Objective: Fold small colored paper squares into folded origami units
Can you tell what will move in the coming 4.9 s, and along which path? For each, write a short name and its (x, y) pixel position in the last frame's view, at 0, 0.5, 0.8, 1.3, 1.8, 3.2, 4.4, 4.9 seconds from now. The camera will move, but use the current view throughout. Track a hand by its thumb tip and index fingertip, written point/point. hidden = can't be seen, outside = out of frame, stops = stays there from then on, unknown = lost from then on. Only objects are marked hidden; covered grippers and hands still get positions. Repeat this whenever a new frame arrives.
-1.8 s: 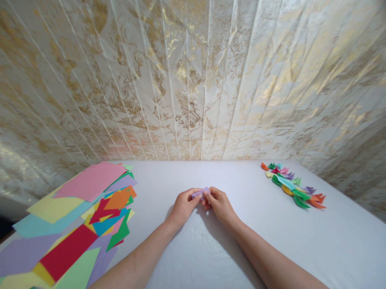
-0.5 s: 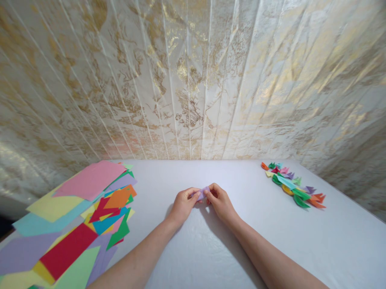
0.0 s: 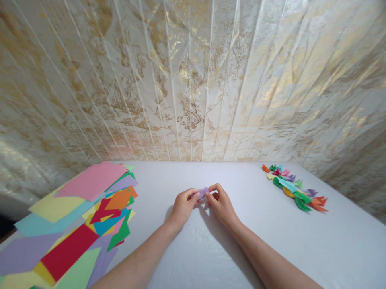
left hand: (201, 194)/(203, 193) (201, 194)/(203, 193) (201, 194)/(204, 194) (202, 194)/(204, 195) (204, 196)/(202, 190) (204, 198)/(201, 196) (200, 197)/(199, 192) (203, 198)/(199, 200)

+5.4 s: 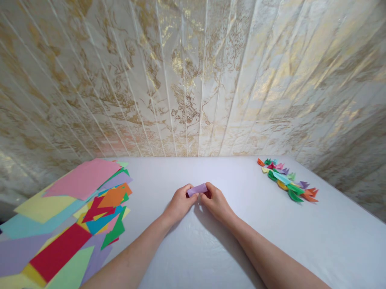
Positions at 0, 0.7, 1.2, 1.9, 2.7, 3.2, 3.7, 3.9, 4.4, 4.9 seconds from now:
small lavender folded paper: (197, 189) (196, 189) (194, 189) (199, 184) (197, 180) (194, 187) (196, 188) (197, 189) stops
left hand: (198, 195)/(195, 197) (198, 193)/(195, 196) (197, 193)/(195, 196) (196, 190)/(192, 194) (193, 183)/(191, 185) (194, 187)/(196, 189) (198, 189)/(197, 196) (198, 189)/(198, 198) (197, 190)/(196, 200) (198, 192)/(195, 200)
right hand: (202, 195)/(205, 196) (207, 191)/(207, 191) (200, 194)/(200, 192) (204, 186)/(204, 190) (202, 185)/(203, 191) (203, 193)/(198, 185) (199, 190)/(201, 196) (199, 188)/(202, 194) stops

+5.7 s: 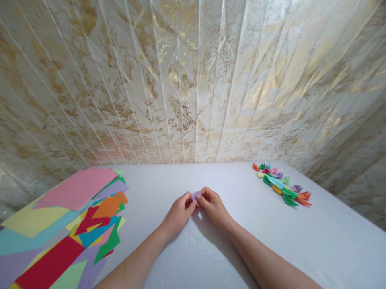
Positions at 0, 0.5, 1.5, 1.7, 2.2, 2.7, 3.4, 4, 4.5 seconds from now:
right hand: (196, 195)/(199, 200) (196, 195)/(199, 200) (205, 195)/(205, 196) (200, 197)/(200, 199) (197, 199)/(198, 203) (199, 195)/(200, 199) (197, 200)/(198, 202) stops

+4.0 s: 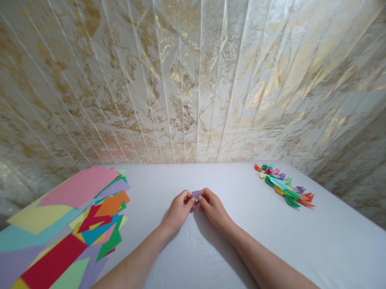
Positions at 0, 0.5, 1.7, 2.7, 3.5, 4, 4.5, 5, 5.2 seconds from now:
right hand: (199, 196)/(199, 201) (199, 198)/(200, 202) (202, 192)/(197, 193) (204, 199)/(200, 196) (202, 200)/(198, 195) (202, 198)/(200, 194) (202, 199)/(196, 198) (201, 203)/(195, 201) (201, 203)/(196, 202)

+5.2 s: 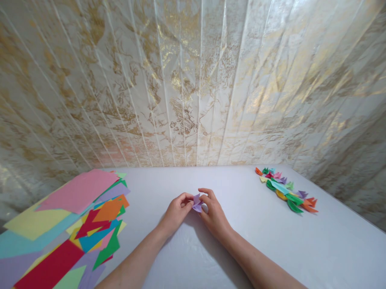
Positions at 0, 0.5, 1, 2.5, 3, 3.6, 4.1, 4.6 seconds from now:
left hand: (194, 203)/(196, 201) (190, 196)/(188, 199) (194, 201)/(192, 202) (193, 200)/(190, 201) (193, 202)/(192, 202) (192, 203)/(191, 201) (195, 208)/(196, 207) (196, 208)/(197, 207)
right hand: (202, 208)/(197, 206) (202, 209)/(193, 201) (203, 206)/(197, 205) (203, 210)/(194, 204) (203, 209)/(197, 206) (200, 205)/(198, 207) (202, 205)/(199, 195) (201, 205)/(200, 207)

